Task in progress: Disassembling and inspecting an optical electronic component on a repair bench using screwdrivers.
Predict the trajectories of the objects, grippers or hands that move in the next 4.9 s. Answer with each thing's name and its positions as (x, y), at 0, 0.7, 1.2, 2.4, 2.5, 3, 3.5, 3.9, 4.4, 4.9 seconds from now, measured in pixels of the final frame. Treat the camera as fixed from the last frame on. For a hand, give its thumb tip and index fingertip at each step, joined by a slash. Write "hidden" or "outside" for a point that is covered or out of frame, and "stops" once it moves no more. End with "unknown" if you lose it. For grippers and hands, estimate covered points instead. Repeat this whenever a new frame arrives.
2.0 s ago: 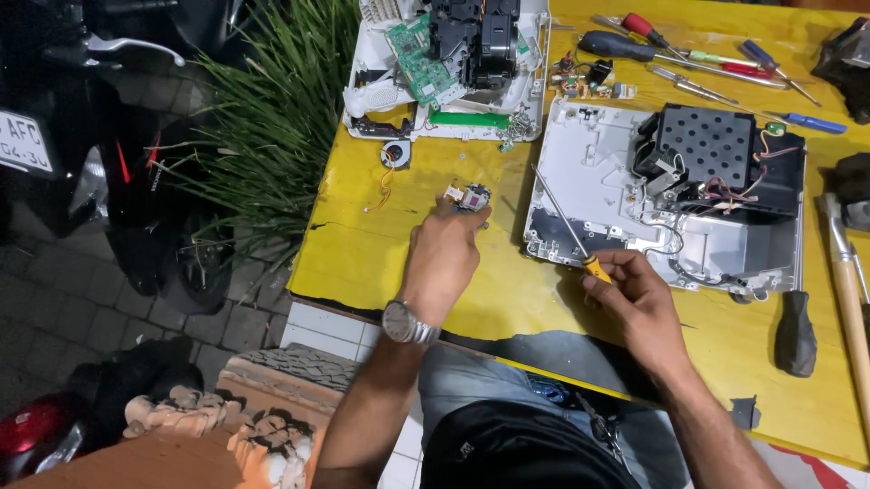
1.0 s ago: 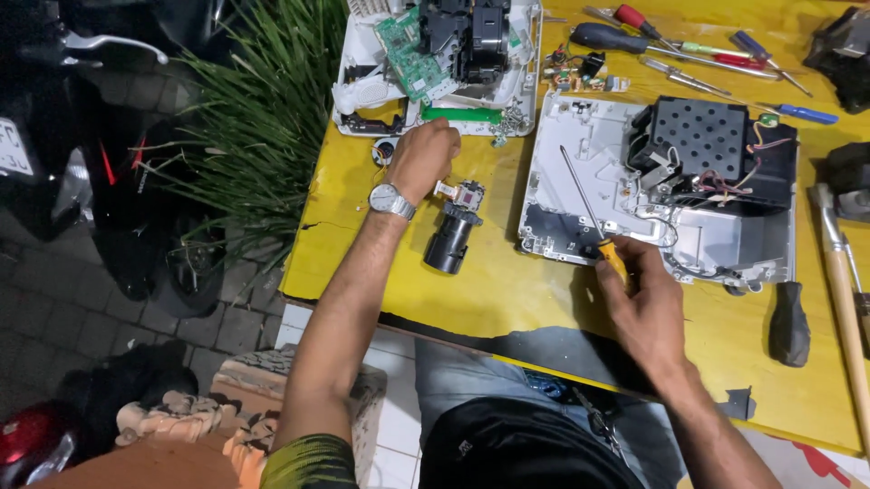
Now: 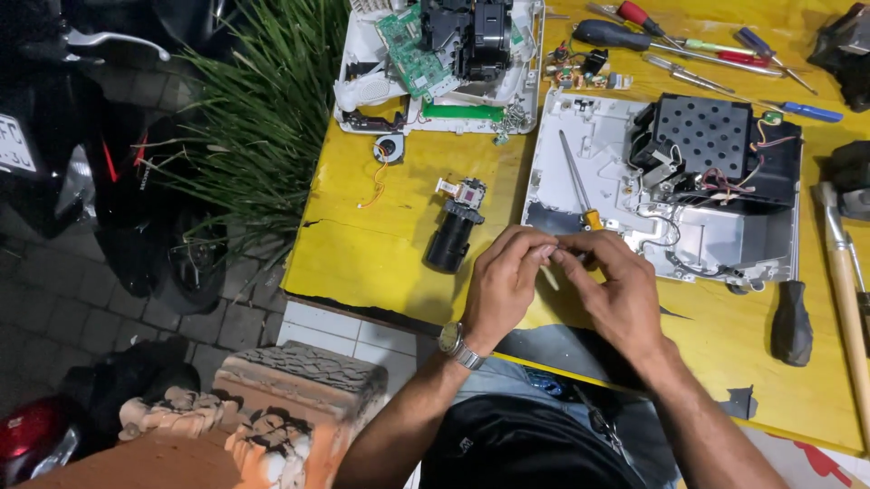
black projector lens assembly: (455, 224) (455, 224) (459, 215) (508, 232) (509, 232) stops
left hand: (543, 245)/(553, 245) (537, 246)/(555, 238) (480, 241)/(431, 197) (524, 247)/(502, 211) (522, 249)/(499, 209) (528, 256)/(501, 205) stops
right hand: (556, 259)/(557, 244) (558, 245)/(559, 242) (561, 234)/(563, 228) (538, 217)/(540, 213) (546, 216)/(546, 211) (550, 224)/(551, 216) (524, 238)/(526, 232) (527, 239)/(528, 238) (529, 240)/(530, 238) (525, 247)/(526, 246)

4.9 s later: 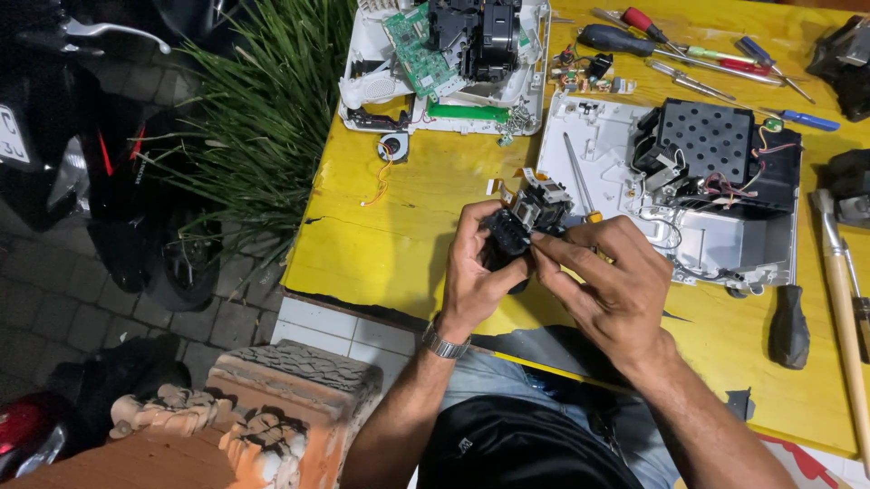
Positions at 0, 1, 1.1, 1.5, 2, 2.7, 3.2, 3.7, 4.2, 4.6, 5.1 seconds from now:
black projector lens assembly: (519, 227) (526, 228) (528, 228) (511, 231) (471, 224) stops
left hand: (533, 260)/(504, 210) (544, 263)/(514, 215) (545, 263)/(514, 217) (529, 252)/(487, 206) (486, 230)/(450, 208) (483, 236)/(450, 214) stops
right hand: (535, 247)/(536, 246) (550, 241)/(548, 235) (546, 240)/(549, 234) (581, 225)/(575, 217) (576, 159)/(579, 154) (531, 109)/(532, 95) (520, 112)/(529, 96) (517, 108)/(534, 99) (519, 111)/(544, 100) (524, 107)/(532, 95) (522, 110)/(549, 97)

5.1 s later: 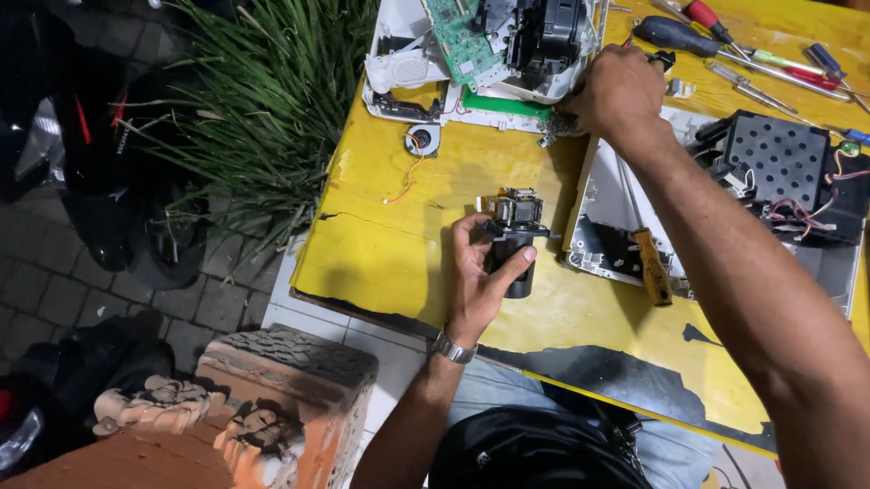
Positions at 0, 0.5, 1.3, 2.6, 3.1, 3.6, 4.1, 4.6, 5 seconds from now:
yellow-handled screwdriver: (639, 227) (639, 227) (639, 227) (671, 243) (723, 171) (735, 180) (737, 184) stops
left hand: (528, 255)/(491, 224) (528, 255)/(490, 224) (530, 256)/(492, 224) (539, 258)/(484, 218) (537, 266)/(500, 233) (533, 263)/(510, 233) stops
right hand: (564, 108)/(595, 96) (561, 109)/(591, 97) (645, 70)/(643, 82) (643, 183)/(655, 173) (720, 133)/(748, 133) (804, 81)/(844, 98) (820, 79)/(851, 89) (816, 86)/(821, 87) (785, 97)/(808, 81)

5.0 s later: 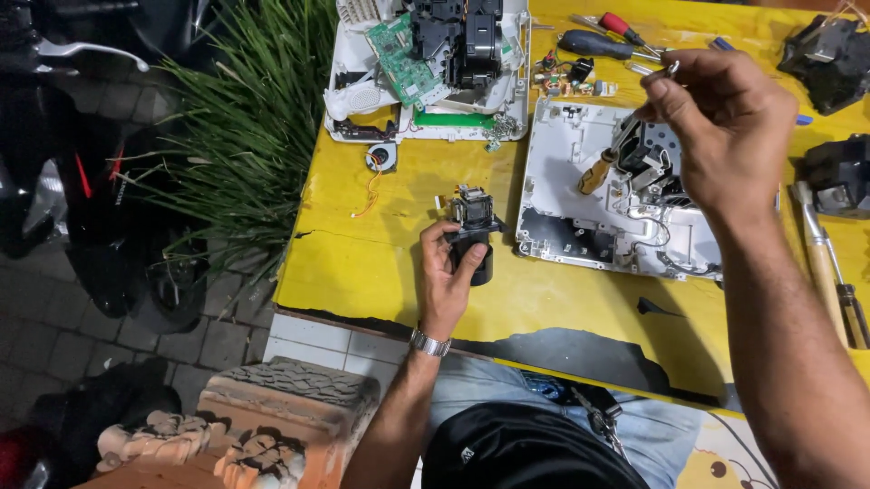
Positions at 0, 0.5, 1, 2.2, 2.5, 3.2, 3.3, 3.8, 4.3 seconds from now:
black projector lens assembly: (472, 235) (470, 227) (484, 198) (505, 179) stops
yellow-handled screwdriver: (612, 153) (608, 150) (614, 176) (556, 283) (554, 284) (552, 285) stops
small silver screw: (673, 68) (634, 57) (624, 73) hidden hidden hidden hidden hidden hidden
left hand: (479, 251)/(457, 229) (472, 240)/(448, 215) (481, 214)/(453, 180) (502, 207)/(464, 168) (504, 208)/(469, 170) (500, 207)/(471, 171) stops
right hand: (651, 82)/(664, 67) (599, 154)/(601, 148) (608, 180)/(601, 173) (563, 319)/(552, 269) (557, 318)/(551, 268) (555, 316)/(547, 266) (554, 315)/(547, 265) (549, 312)/(543, 264) (549, 305)/(538, 274)

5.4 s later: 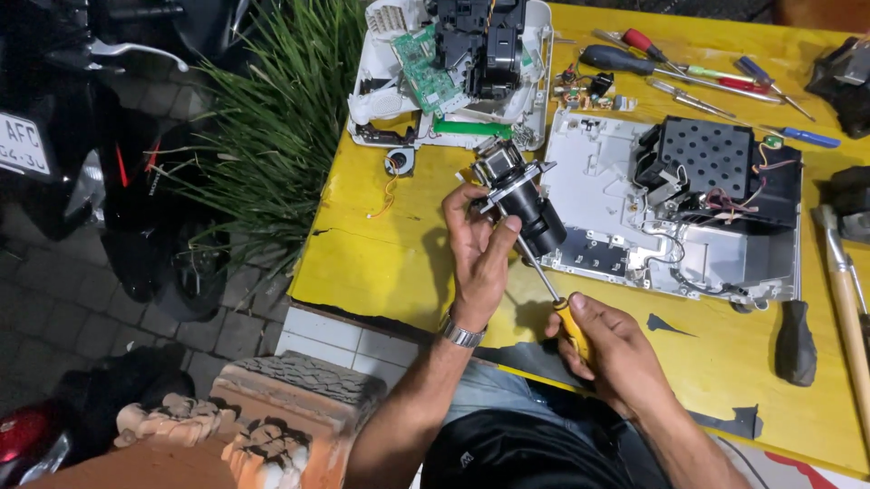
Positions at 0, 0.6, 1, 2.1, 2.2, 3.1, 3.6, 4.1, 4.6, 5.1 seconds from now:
black projector lens assembly: (519, 194) (509, 187) (500, 184) (483, 182) (489, 180) (516, 174) (518, 172) (521, 179) (535, 171) (541, 173)
yellow-handled screwdriver: (556, 296) (548, 285) (542, 278) (533, 262) (540, 264) (554, 268) (557, 274) (559, 283) (583, 267) (579, 277)
left hand: (512, 221)/(484, 193) (492, 212)/(474, 185) (485, 206)/(466, 183) (446, 198)/(445, 188) (448, 192)/(451, 186) (464, 182)/(470, 178) (465, 178)/(471, 177) (467, 188)/(470, 184) (487, 179)/(487, 177) (485, 182)/(489, 180)
right hand: (571, 297)/(548, 332) (549, 307)/(561, 309) (542, 306)/(559, 294) (542, 279)/(541, 278) (539, 283)/(546, 269) (564, 279)/(561, 286) (559, 285)/(556, 286) (569, 275)/(561, 300) (581, 278)/(587, 266) (587, 275)/(567, 288)

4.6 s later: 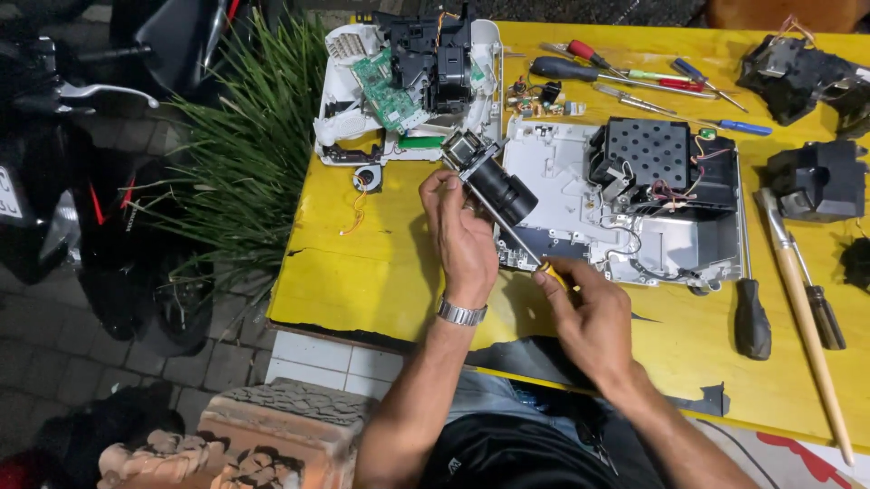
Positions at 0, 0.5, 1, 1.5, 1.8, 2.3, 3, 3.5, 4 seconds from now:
yellow-handled screwdriver: (541, 265) (537, 275) (535, 265) (531, 264) (532, 281) (539, 280) (559, 277) (556, 274) (552, 273)
left hand: (444, 189)/(444, 187) (442, 192)/(447, 190) (453, 187)/(460, 175) (450, 195)/(457, 183) (442, 193)/(452, 185) (450, 192)/(460, 182) stops
right hand: (539, 276)/(545, 264) (542, 272)/(527, 286) (534, 290)/(542, 259) (532, 294)/(540, 264) (535, 283)/(520, 271) (541, 303)/(534, 270) (566, 329)/(574, 280) (574, 318)/(578, 290) (568, 316)/(570, 291)

